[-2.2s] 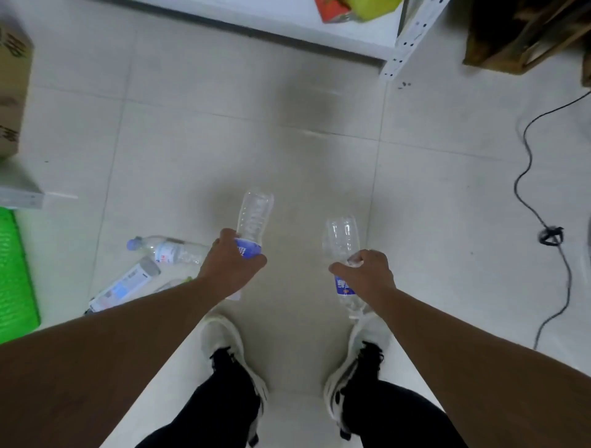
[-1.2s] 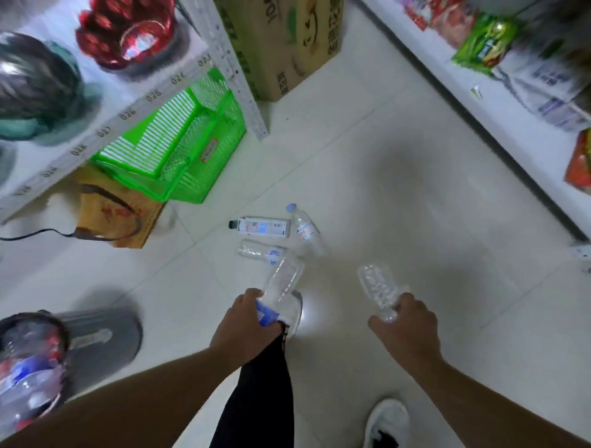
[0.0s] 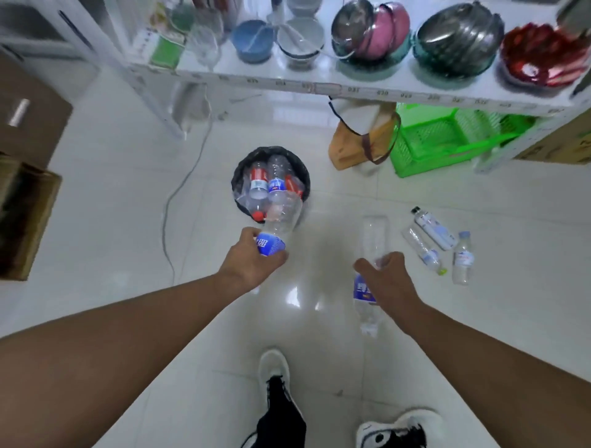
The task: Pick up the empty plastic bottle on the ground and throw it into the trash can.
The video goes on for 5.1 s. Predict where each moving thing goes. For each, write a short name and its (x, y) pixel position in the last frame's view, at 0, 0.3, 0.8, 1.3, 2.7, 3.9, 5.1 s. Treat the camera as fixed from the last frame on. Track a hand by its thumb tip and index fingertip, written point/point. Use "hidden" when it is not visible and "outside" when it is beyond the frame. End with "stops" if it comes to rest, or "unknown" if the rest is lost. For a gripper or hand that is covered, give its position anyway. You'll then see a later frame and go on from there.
clear bottle with blue label and white cap: (273, 236) (216, 225) (244, 184) (254, 177) hidden hidden (262, 173)
clear capless bottle with blue label: (371, 275) (316, 241) (315, 195) (294, 187) hidden hidden (297, 186)
clear bottle with green cap: (425, 250) (425, 250) (425, 250) (425, 250) (425, 250) (424, 258) (403, 188)
clear bottle with pale blue cap and red lettering: (463, 258) (463, 258) (463, 258) (463, 258) (463, 258) (463, 258) (470, 203)
left hand: (286, 251)/(262, 236) (230, 233)/(213, 232) (255, 190)/(236, 191) (263, 183)/(249, 181) (410, 199)/(405, 176) (414, 249)/(425, 244) (405, 212)/(396, 187)
right hand: (356, 263)/(376, 265) (300, 227)/(322, 228) (306, 183)/(319, 180) (288, 179)/(296, 183) (473, 258)/(495, 261) (456, 266)/(468, 269) (461, 220)/(473, 214)

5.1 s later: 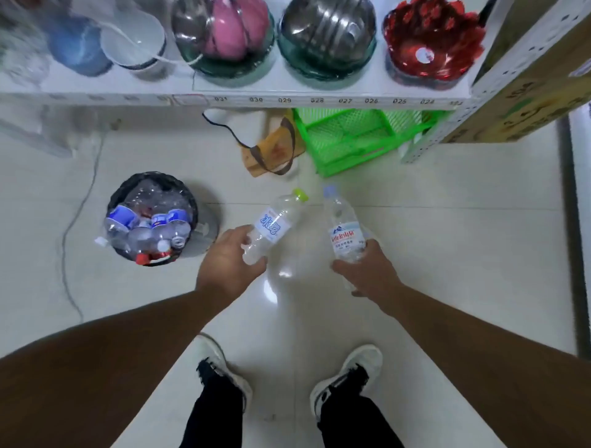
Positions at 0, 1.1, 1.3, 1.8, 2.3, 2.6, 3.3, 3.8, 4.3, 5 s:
clear bottle with green cap: (272, 226) (100, 202) (123, 202) stops
clear bottle with pale blue cap and red lettering: (346, 238) (158, 208) (164, 215) (158, 213) stops
white-labelled bottle with black cap: (358, 231) (358, 231) (358, 231) (358, 231) (358, 231) (358, 231) (358, 231) (358, 231) (359, 237) (362, 220)
left hand: (268, 262)/(256, 232) (88, 214)/(79, 209) (108, 216)/(102, 208) (111, 212)/(109, 209) (134, 218)/(138, 190) (209, 227)/(222, 195) (361, 231)/(365, 199) (368, 217)/(373, 195) (348, 234)/(358, 219) (340, 232)/(345, 196)
right hand: (332, 264)/(352, 250) (140, 215)/(170, 211) (144, 217)/(178, 215) (143, 211)/(178, 212) (181, 222)/(212, 212) (263, 241)/(295, 234) (383, 257)/(416, 248) (381, 234)/(403, 234) (365, 254)/(377, 241) (393, 241)/(394, 209)

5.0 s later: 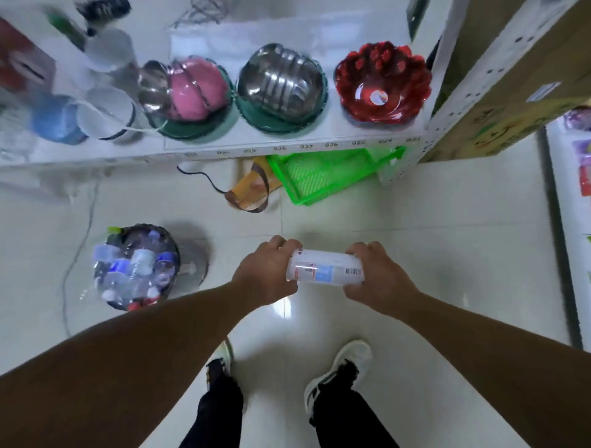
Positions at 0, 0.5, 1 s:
white-labelled bottle with black cap: (320, 268) (163, 320) (89, 279)
left hand: (295, 285)/(300, 248) (129, 354)/(129, 315) (76, 302)/(56, 294)
right hand: (347, 290)/(348, 257) (183, 333)/(179, 300) (110, 272)/(109, 248)

